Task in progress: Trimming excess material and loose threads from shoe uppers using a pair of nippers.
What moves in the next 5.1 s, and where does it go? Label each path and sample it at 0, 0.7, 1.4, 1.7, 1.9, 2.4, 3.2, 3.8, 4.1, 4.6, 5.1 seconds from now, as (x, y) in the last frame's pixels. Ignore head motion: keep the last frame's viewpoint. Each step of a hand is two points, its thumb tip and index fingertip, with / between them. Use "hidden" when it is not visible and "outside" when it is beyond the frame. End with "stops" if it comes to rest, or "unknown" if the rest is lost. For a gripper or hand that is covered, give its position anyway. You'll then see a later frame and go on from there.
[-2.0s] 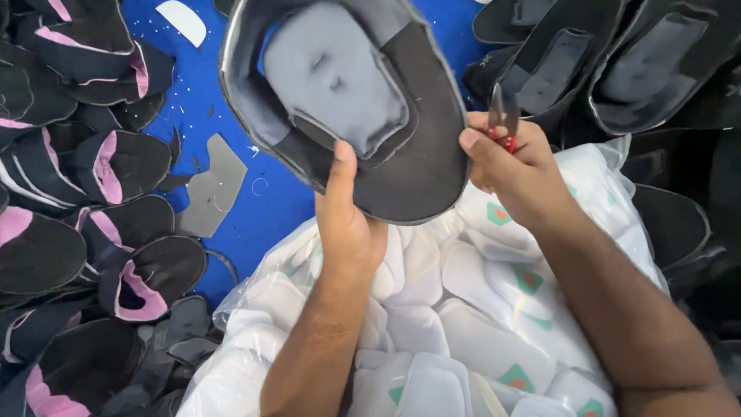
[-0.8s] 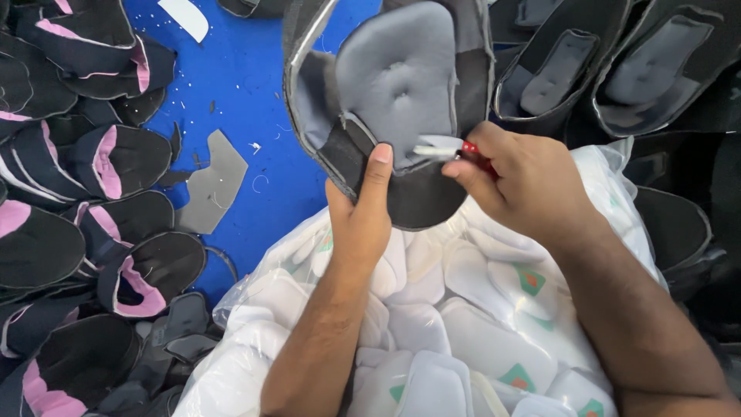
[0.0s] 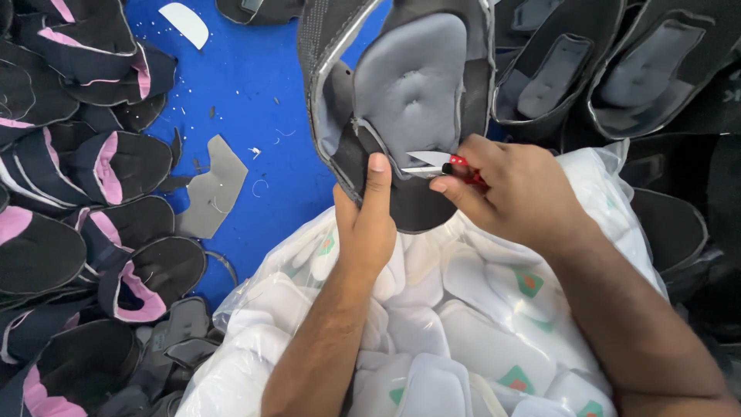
red-handled thread nippers: (448, 166) (490, 132) (525, 128) (600, 100) (603, 98) (627, 93) (682, 72) (688, 79) (607, 104) (495, 140) (554, 110)
black knit shoe upper with gray trim: (397, 107) (429, 73) (373, 86) (457, 125) (458, 141) (478, 149) (517, 108) (522, 107) (475, 96) (430, 114) (435, 118)
left hand: (377, 158)/(396, 153) (400, 167)/(398, 146) (381, 154)/(377, 125) (401, 161)/(375, 124) (386, 160)/(359, 139) (366, 172)/(387, 129) (392, 167)/(409, 139) (404, 163)/(419, 161) (353, 148)/(373, 146) (442, 173)/(450, 165) (433, 179)/(440, 183)
right hand: (435, 190)/(469, 174) (468, 134)/(433, 154) (467, 132)/(483, 95) (676, 76)/(564, 120) (555, 99)/(526, 121) (601, 73)/(568, 93) (629, 62)/(573, 67) (640, 60)/(575, 53) (592, 69)/(553, 70) (455, 152)/(451, 138) (511, 109)/(504, 120)

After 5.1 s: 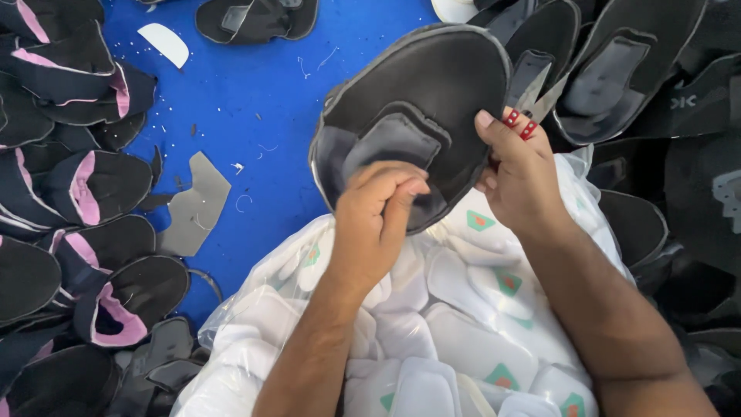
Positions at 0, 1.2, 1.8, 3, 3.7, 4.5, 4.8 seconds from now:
red-handled thread nippers: (524, 116) (561, 98) (524, 129) (634, 61) (362, 134) (354, 155) (352, 160)
black knit shoe upper with gray trim: (413, 125) (384, 136) (399, 145) (427, 109) hidden hidden hidden
left hand: (413, 184)/(420, 188) (330, 183)/(364, 158) (344, 192)/(381, 169) (363, 163)/(408, 156) (307, 189)/(310, 167) (316, 189)/(333, 168) (315, 190)/(332, 168)
right hand: (485, 116)/(479, 126) (555, 115)/(546, 110) (521, 146)/(517, 149) (665, 63)/(609, 87) (361, 136)/(356, 138) (364, 180)/(364, 177) (362, 165)/(364, 163)

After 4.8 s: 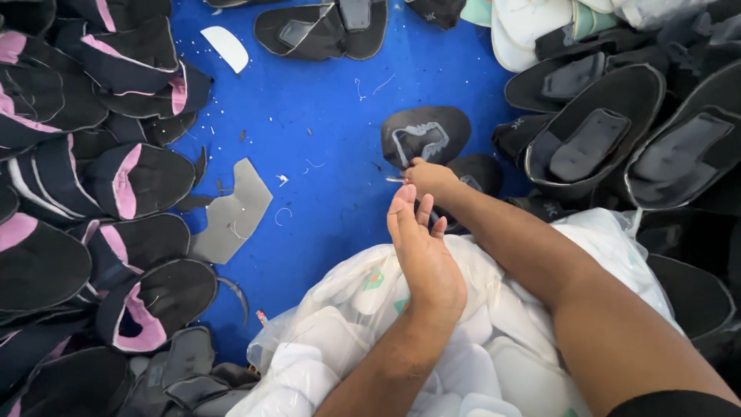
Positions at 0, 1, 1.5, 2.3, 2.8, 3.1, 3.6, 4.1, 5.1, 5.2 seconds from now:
red-handled thread nippers: (401, 180) (562, 248) (700, 156) (500, 197) (658, 126) (677, 172) (666, 168) (558, 206) (554, 204) (555, 201)
black knit shoe upper with gray trim: (426, 136) outside (575, 141) (532, 150) (649, 113) outside (679, 121) (710, 161) outside outside
left hand: (395, 208)/(406, 188) (470, 251)/(472, 235) (440, 168)/(445, 153) (426, 172)/(432, 150) (446, 188)/(443, 151) (479, 208)/(485, 166) (468, 189)/(455, 152) (476, 190)/(467, 161) (512, 208)/(505, 183) (520, 217)/(516, 185)
right hand: (411, 186)/(411, 184) (518, 253)/(515, 198) outside/(674, 132) (491, 205)/(499, 206) (637, 132)/(618, 172) (595, 182)/(643, 195) (645, 174)/(627, 181) (552, 223)/(570, 204) (539, 226)/(571, 205) (541, 220)/(570, 198)

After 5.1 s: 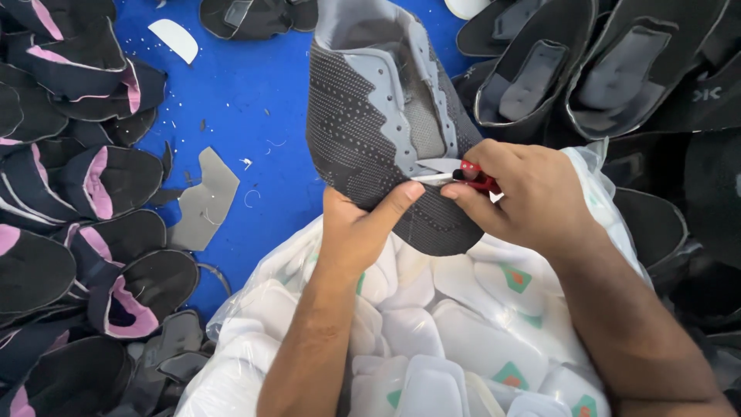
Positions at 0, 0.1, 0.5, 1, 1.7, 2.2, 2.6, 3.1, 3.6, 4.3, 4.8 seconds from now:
red-handled thread nippers: (456, 173) (457, 169) (457, 166) (454, 159) (459, 161) (476, 132) (530, 129) (559, 134) (438, 228) (465, 154) (455, 158)
black knit shoe upper with gray trim: (391, 125) (393, 123) (387, 116) (389, 112) (397, 113) (416, 144) (402, 109) (435, 106) (404, 115) (350, 120) (362, 121)
left hand: (412, 183)/(405, 159) (420, 191)/(412, 160) (416, 192)/(406, 157) (418, 182)/(411, 147) (412, 203)/(413, 152) (403, 203)/(406, 160) (394, 203)/(390, 169) (386, 192)/(357, 125) (380, 182)/(427, 185) (341, 150)/(337, 128) (354, 146)/(346, 120)
right hand: (445, 196)/(473, 171) (446, 190)/(471, 164) (448, 189)/(473, 165) (438, 183)/(469, 159) (445, 182)/(473, 160) (463, 163)/(474, 176) (494, 146)/(460, 133) (499, 153)/(476, 120) (433, 239)/(404, 186) (470, 165)/(475, 165) (445, 178)/(471, 151)

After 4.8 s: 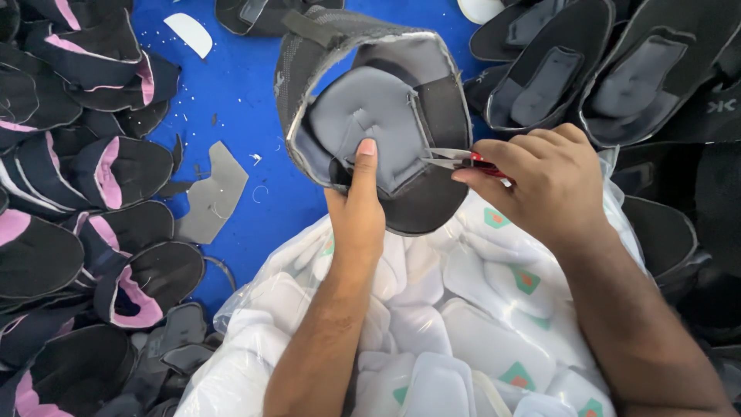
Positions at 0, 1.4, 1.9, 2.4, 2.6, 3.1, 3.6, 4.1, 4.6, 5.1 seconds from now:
red-handled thread nippers: (467, 161) (452, 171) (462, 159) (538, 144) (524, 146) (493, 174) (469, 165) (447, 186) (463, 174) (472, 169)
black knit shoe upper with gray trim: (375, 122) (376, 112) (383, 110) (386, 108) (428, 132) (384, 139) (409, 133) (394, 149) (414, 134) (432, 131)
left hand: (367, 146)/(359, 120) (392, 161)/(383, 134) (417, 187)/(412, 160) (413, 186)/(406, 166) (438, 199)/(428, 143) (363, 145)/(380, 128) (367, 160)/(397, 127) (358, 158)/(404, 138) (404, 166)/(403, 138) (439, 192)/(436, 154)
right hand: (456, 181)/(483, 154) (440, 196)/(473, 176) (455, 174)/(476, 181) (502, 143)/(523, 113) (497, 144)/(505, 161) (498, 189)/(495, 178) (452, 188)/(481, 162) (438, 208)/(465, 178) (447, 196)/(485, 179) (456, 188)/(501, 179)

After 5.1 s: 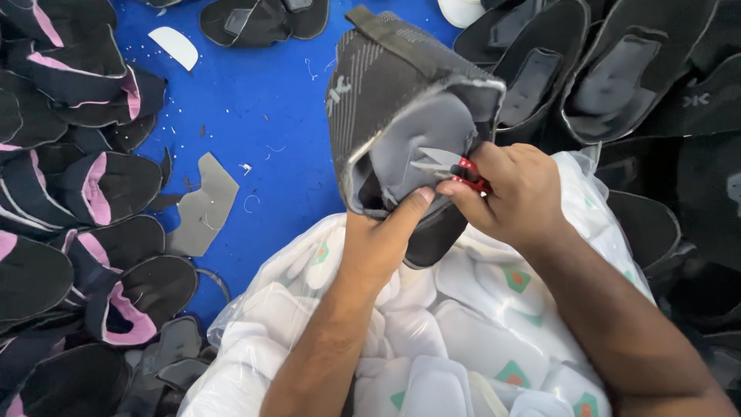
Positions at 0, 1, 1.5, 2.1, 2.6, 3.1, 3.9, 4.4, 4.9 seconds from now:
red-handled thread nippers: (456, 169) (466, 170) (445, 185) (459, 172) (458, 172) (452, 183) (447, 182) (449, 173) (453, 174)
black knit shoe upper with gray trim: (415, 133) (395, 163) (372, 166) (394, 173) (396, 162) (422, 173) (396, 163) (402, 166) (418, 166)
left hand: (424, 192)/(419, 155) (393, 198)/(402, 156) (350, 172)/(356, 139) (381, 180)/(381, 148) (383, 177)/(385, 150) (407, 191)/(411, 168) (383, 180)/(382, 152) (377, 176)/(379, 142) (403, 185)/(408, 159)
right hand: (441, 189)/(484, 177) (445, 192)/(462, 155) (443, 200)/(458, 196) (449, 195)/(463, 194) (443, 194)/(473, 175) (443, 203)/(479, 190) (438, 205)/(460, 187) (444, 196)/(463, 192) (443, 195)/(474, 185)

